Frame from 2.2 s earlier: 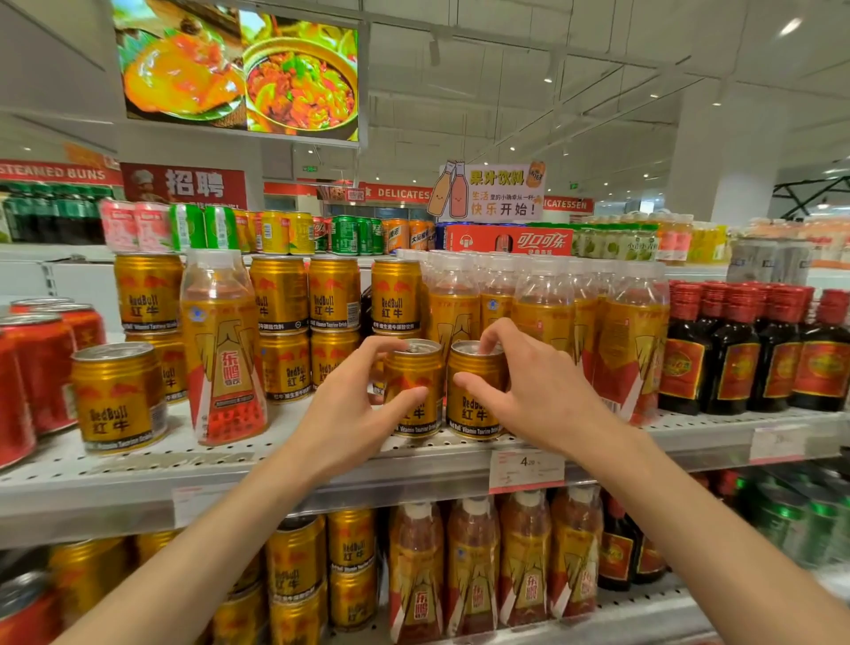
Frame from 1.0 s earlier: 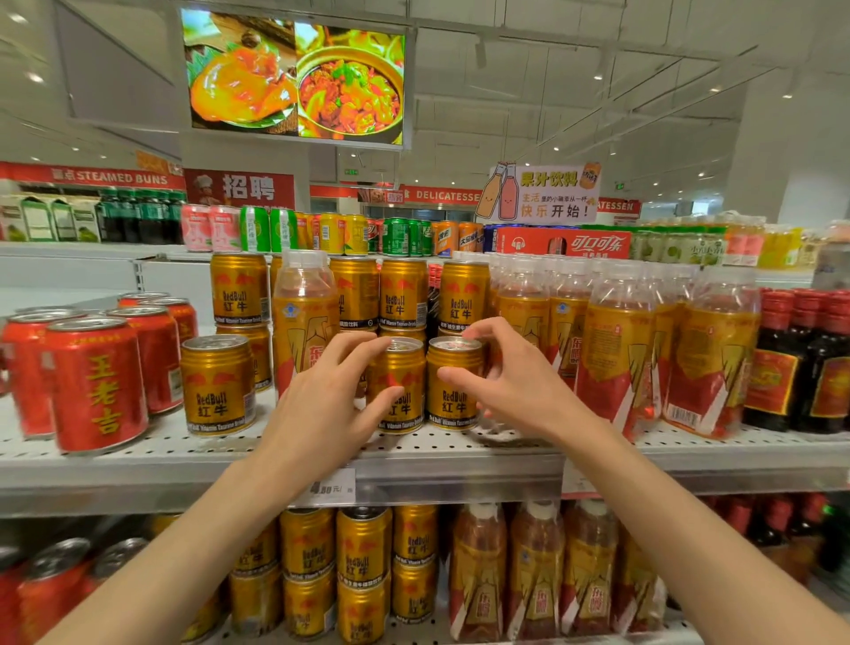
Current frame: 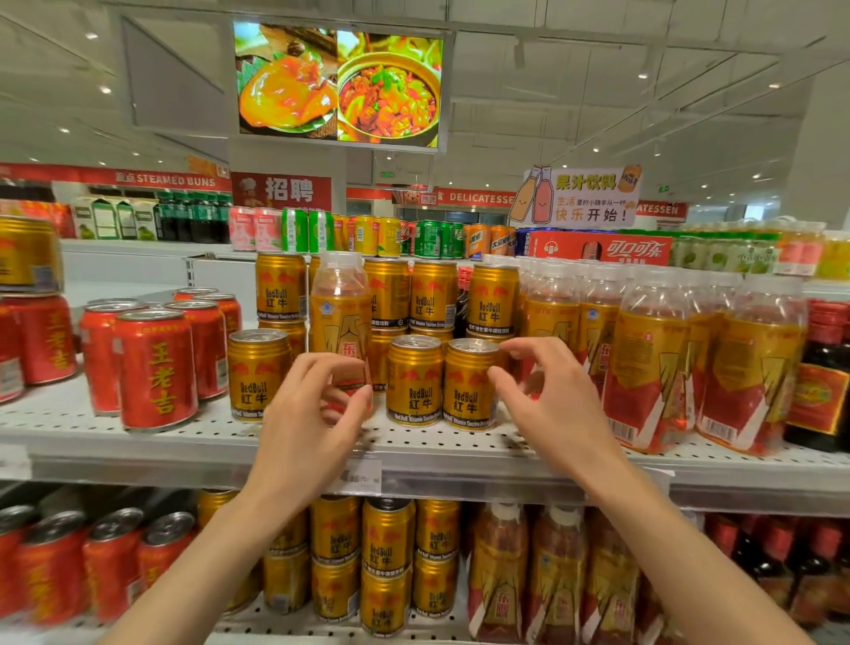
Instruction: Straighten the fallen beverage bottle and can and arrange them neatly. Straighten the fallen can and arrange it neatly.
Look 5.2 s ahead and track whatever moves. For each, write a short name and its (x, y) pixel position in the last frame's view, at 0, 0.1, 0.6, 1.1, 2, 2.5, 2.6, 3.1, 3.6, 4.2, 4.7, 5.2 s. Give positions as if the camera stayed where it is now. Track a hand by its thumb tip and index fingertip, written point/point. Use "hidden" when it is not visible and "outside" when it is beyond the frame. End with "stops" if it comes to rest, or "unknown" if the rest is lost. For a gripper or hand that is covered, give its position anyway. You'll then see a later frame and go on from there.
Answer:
amber energy drink bottle with clear cap: (341, 330) (341, 330) (335, 339) (343, 331) (572, 361) (568, 361) (569, 361) (582, 361) stops
left hand: (368, 390)/(365, 367) (340, 378)/(332, 358) (341, 378)/(307, 319) (329, 382)/(308, 317) (578, 418)/(540, 346) (577, 414)/(530, 342) (579, 412)/(531, 342) (596, 416)/(547, 346) (520, 456)/(513, 422) (250, 567)/(254, 539) (91, 553)/(101, 527) (34, 448)/(42, 424)
right hand: (491, 368)/(500, 341) (480, 347)/(482, 335) (310, 275)/(349, 238) (354, 255)/(380, 243) (584, 284)/(609, 247) (619, 315)/(633, 291) (657, 345)/(683, 328) (638, 398)/(679, 364) (619, 475)/(622, 455) (414, 596)/(412, 592) (233, 584)/(234, 582) (146, 414)/(153, 401)

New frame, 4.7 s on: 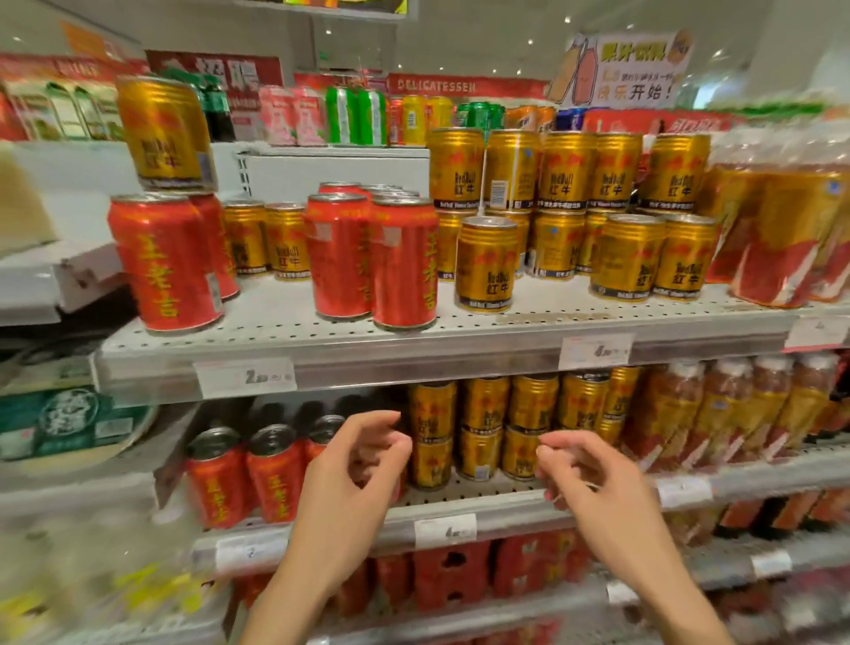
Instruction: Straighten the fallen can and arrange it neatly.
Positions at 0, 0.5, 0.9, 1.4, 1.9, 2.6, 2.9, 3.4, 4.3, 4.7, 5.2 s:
gold Red Bull can: (166, 133) (166, 133) (166, 133) (166, 133) (163, 141) (226, 118) (259, 130) (490, 110) (602, 258) (600, 260) (606, 256)
gold Red Bull can: (486, 263) (486, 263) (486, 263) (486, 263) (486, 263) (486, 263) (486, 263) (486, 263) (494, 262) (527, 259) (531, 253)
left hand: (408, 444)/(407, 421) (354, 352)/(354, 326) (221, 219)/(210, 184) (132, 201)/(142, 188) (138, 202)/(138, 197) (201, 185)/(178, 135) (224, 181)/(217, 147) (492, 171)/(440, 138) (514, 277)/(525, 213) (547, 267)/(554, 212) (551, 250)/(557, 204)
right hand: (543, 450)/(537, 449) (478, 303)/(473, 291) (312, 167)/(321, 151) (258, 185)/(284, 168) (113, 94)/(157, 78) (201, 47)/(271, 70) (270, 69)/(323, 89) (513, 56)/(546, 70) (599, 246)/(618, 229) (596, 248)/(591, 225) (604, 238)/(596, 218)

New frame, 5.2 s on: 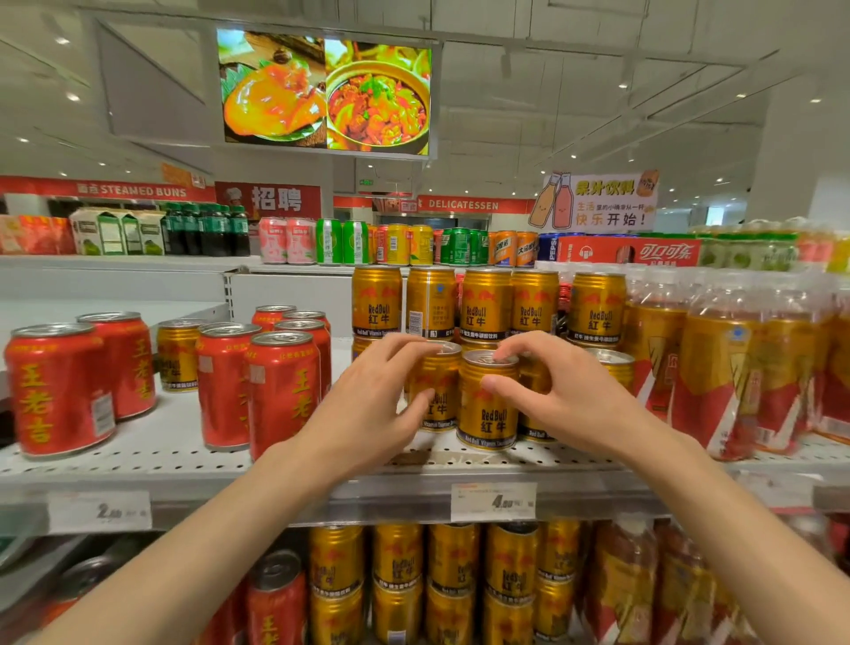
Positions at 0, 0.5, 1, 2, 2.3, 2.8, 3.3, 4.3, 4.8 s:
gold Red Bull can: (208, 357) (208, 357) (208, 357) (208, 357) (208, 357) (208, 359) (186, 346) (152, 422) (445, 438)
left hand: (436, 387)/(445, 341) (281, 387)/(294, 354) (62, 497)/(63, 462) (47, 373)/(84, 328) (54, 370)/(93, 305) (83, 374)/(114, 311) (75, 369)/(102, 308) (61, 486)/(106, 397) (425, 503)/(407, 418)
right hand: (485, 378)/(491, 354) (371, 367)/(384, 352) (232, 506)/(241, 491) (164, 380)/(196, 333) (121, 350)/(165, 300) (186, 351)/(201, 332) (164, 335)/(179, 318) (124, 403)/(187, 406) (479, 418)/(490, 411)

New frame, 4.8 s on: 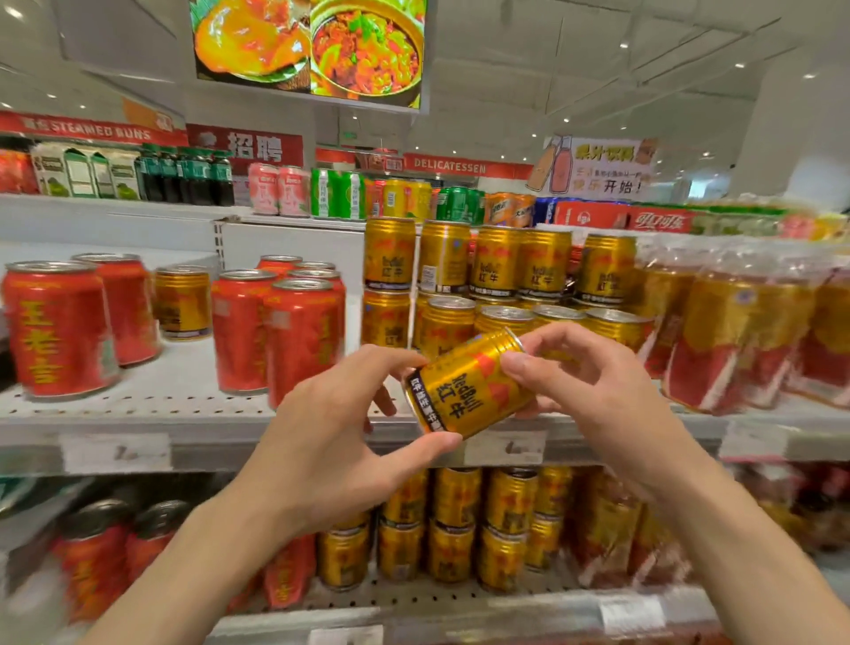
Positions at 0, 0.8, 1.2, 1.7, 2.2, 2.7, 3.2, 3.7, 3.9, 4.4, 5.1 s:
gold Red Bull can: (505, 323) (505, 323) (500, 354) (504, 352) stops
gold Red Bull can: (469, 386) (444, 360) (440, 361) (450, 361) stops
gold Red Bull can: (183, 302) (183, 302) (183, 302) (183, 302) (183, 302) (183, 302) (183, 302) (183, 302) (183, 302) (180, 301) (156, 216)
left hand: (456, 443)/(433, 365) (467, 402)/(425, 342) (471, 384)/(433, 318) (473, 384)/(441, 325) (387, 449)/(381, 409) (160, 517)/(166, 482) outside/(16, 358) (38, 239)/(73, 218) (70, 245)/(106, 237) (72, 246)/(112, 252) (48, 244)/(84, 213)
right hand: (513, 364)/(515, 359) (441, 332)/(448, 316) (495, 350)/(485, 311) (510, 340)/(504, 307) (480, 472)/(473, 448) (315, 535)/(316, 512) (131, 393)/(143, 372) (111, 230)/(133, 225) (154, 253)/(170, 246) (164, 297)/(182, 275) (137, 189)/(182, 187)

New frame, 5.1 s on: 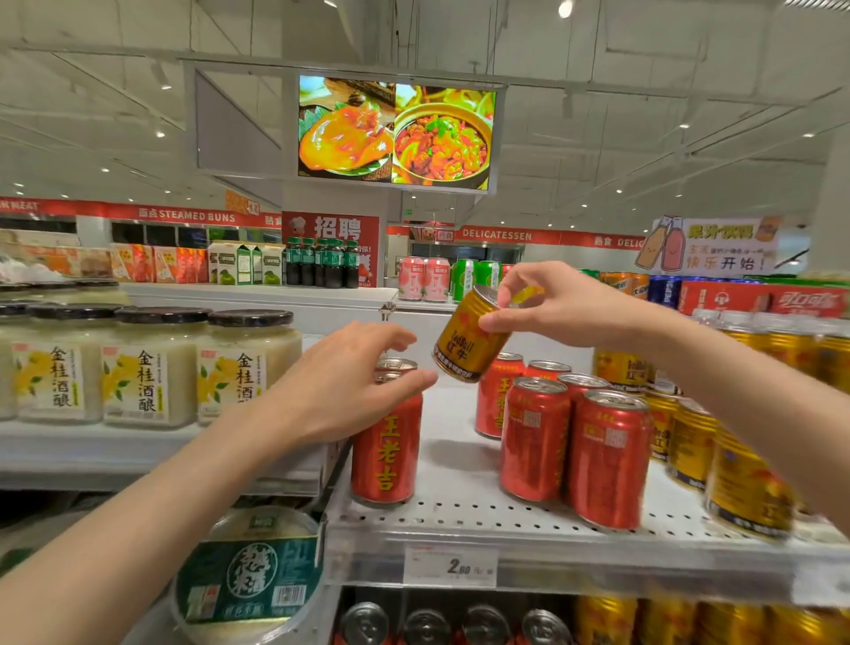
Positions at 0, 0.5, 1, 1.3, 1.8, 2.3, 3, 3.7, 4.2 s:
gold Red Bull can: (752, 481) (752, 481) (752, 481) (752, 481) (752, 481) (762, 468) (755, 469) (761, 479) (759, 477)
gold Red Bull can: (473, 335) (520, 411) (744, 521) outside outside outside outside outside outside
left hand: (438, 371)/(422, 334) (499, 454)/(478, 387) (761, 587)/(701, 500) outside outside outside/(815, 429) (837, 489)/(784, 401) outside/(751, 405) outside
right hand: (478, 316)/(498, 311) (565, 390)/(582, 403) (842, 513)/(826, 522) outside outside outside outside outside outside

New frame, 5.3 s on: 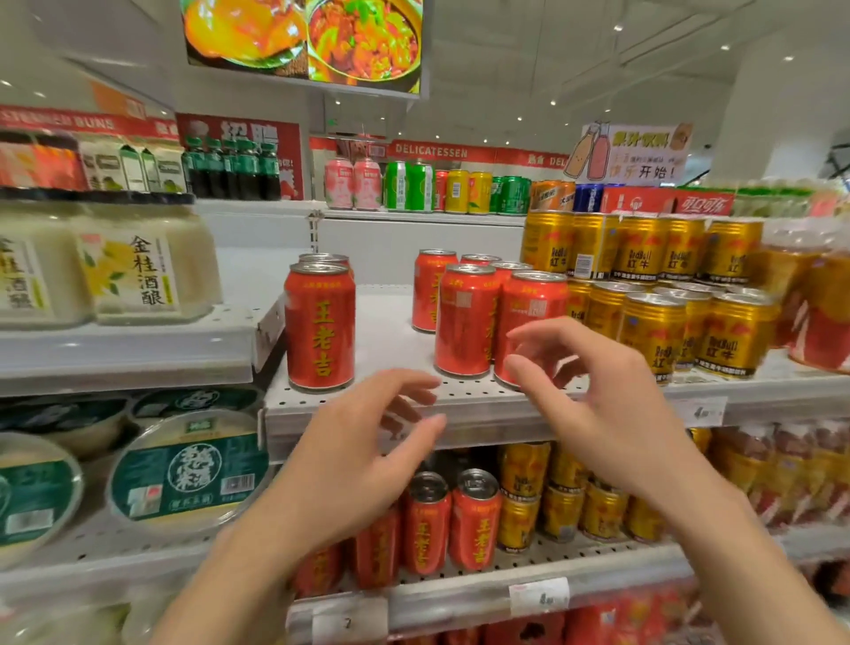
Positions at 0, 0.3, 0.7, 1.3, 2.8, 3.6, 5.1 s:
red Wanglaoji can: (466, 321) (466, 321) (465, 320) (406, 325) (389, 327) (390, 327) (393, 338)
red Wanglaoji can: (530, 326) (530, 326) (530, 326) (530, 326) (485, 330) (452, 326) (452, 328)
left hand: (445, 420)/(448, 382) (385, 321)/(381, 278) (347, 313)/(348, 264) (347, 308)/(344, 262) (414, 295)/(410, 270) (419, 294)/(410, 272) (482, 303)/(470, 260)
right hand: (510, 364)/(506, 343) (449, 289)/(454, 249) (455, 298)/(444, 262) (396, 292)/(392, 267) (466, 288)/(467, 261) (453, 294)/(449, 264) (511, 304)/(511, 275)

